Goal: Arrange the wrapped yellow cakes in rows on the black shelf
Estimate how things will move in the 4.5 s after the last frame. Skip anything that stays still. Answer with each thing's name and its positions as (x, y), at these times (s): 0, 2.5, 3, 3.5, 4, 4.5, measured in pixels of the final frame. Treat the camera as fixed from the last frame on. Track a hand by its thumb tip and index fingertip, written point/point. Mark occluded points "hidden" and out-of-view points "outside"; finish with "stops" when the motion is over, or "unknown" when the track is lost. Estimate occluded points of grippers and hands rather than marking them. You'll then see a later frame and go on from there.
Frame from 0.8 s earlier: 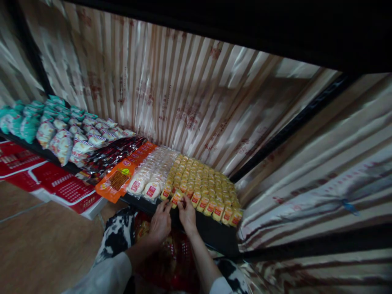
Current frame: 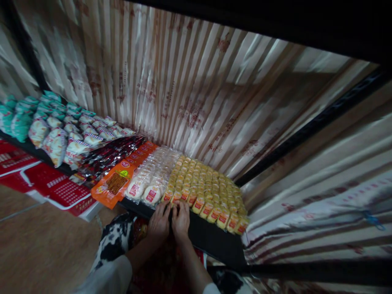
wrapped yellow cake: hidden hidden (163, 244) (182, 233) (187, 205) (184, 202)
right hand: (177, 207)/(174, 204) (165, 243)/(164, 241) (169, 256)/(164, 251) (182, 241)/(182, 229) (189, 210)/(191, 205) (186, 208)/(189, 200)

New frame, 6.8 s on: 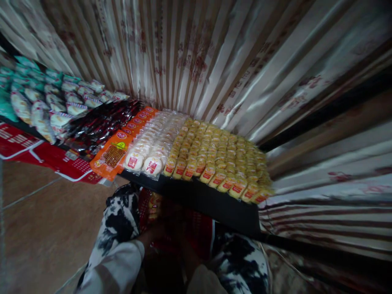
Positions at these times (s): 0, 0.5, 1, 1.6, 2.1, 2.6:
wrapped yellow cake: hidden hidden (182, 232) (192, 211) (200, 186) (200, 177)

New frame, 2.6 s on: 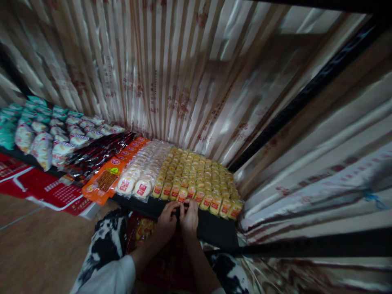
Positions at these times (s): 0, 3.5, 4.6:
wrapped yellow cake: hidden (161, 240) (191, 199)
right hand: (183, 204)/(184, 202) (167, 251)/(167, 247) (192, 206)/(194, 204)

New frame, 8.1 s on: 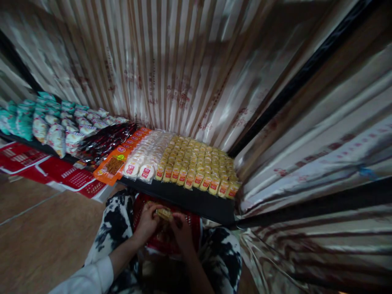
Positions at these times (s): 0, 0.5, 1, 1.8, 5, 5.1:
wrapped yellow cake: (164, 214) (175, 210) (179, 209) (202, 190) (197, 186) (197, 186)
left hand: (154, 217)/(162, 208) (169, 206)/(170, 200) (176, 206)/(177, 198) (199, 197)/(204, 183) unknown
right hand: (171, 219)/(172, 216) (180, 215)/(182, 210) (185, 216)/(183, 215) (199, 195)/(203, 190) unknown

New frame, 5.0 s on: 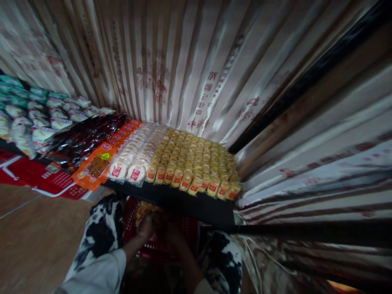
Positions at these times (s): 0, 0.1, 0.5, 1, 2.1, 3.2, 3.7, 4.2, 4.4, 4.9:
wrapped yellow cake: hidden hidden (174, 223) (210, 197) (204, 189) stops
wrapped yellow cake: hidden hidden hidden hidden hidden hidden hidden hidden (169, 225) (179, 228)

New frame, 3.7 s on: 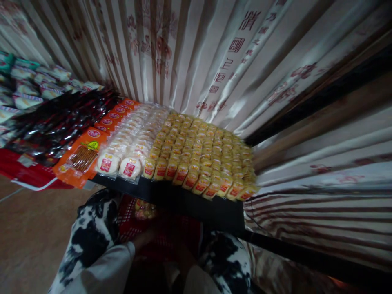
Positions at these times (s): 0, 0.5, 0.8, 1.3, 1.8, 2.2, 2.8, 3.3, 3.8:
wrapped yellow cake: hidden hidden (169, 228) (181, 239) (192, 245) (200, 246) (220, 233) (232, 206) (226, 197)

